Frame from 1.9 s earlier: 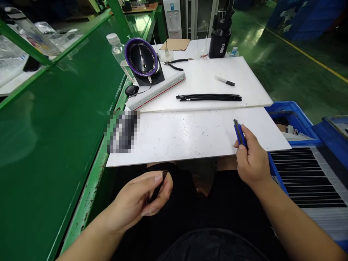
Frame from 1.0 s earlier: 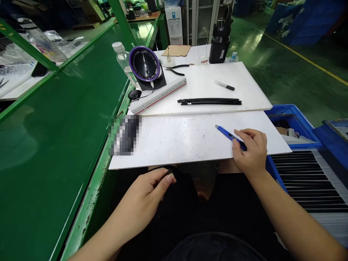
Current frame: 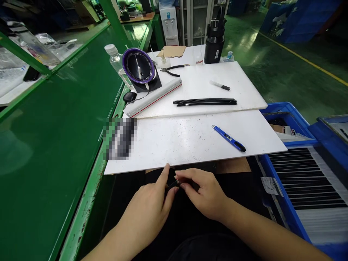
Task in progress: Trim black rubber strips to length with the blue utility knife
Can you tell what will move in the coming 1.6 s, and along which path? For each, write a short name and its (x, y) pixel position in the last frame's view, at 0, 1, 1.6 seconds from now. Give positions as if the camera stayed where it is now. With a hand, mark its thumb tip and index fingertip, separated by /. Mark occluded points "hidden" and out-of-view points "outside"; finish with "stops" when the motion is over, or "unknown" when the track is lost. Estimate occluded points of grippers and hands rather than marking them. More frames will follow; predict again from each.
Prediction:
black rubber strip: (173, 184) (230, 143) (228, 142)
white model train car with red stripe: (153, 98) (133, 85) (202, 125)
left hand: (177, 186)/(170, 165) (113, 104)/(109, 102) (143, 119)/(153, 125)
right hand: (185, 186)/(174, 175) (290, 150)/(285, 145) (305, 145)/(300, 140)

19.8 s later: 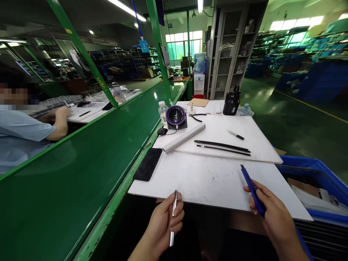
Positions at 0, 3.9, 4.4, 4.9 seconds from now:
blue utility knife: (252, 190) (221, 206) (227, 200) (222, 203)
black rubber strip: (172, 232) hidden (199, 229) (198, 230)
right hand: (256, 188)/(249, 181) (220, 219)/(222, 212) (225, 211)/(227, 210) (221, 215)/(225, 212)

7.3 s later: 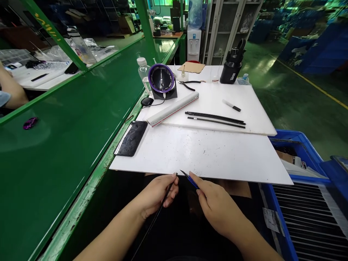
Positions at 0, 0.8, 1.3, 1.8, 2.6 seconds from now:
right hand: (199, 190)/(188, 173) (197, 194)/(183, 176) (198, 195)/(184, 177) (197, 198)/(184, 179) (197, 195)/(184, 177)

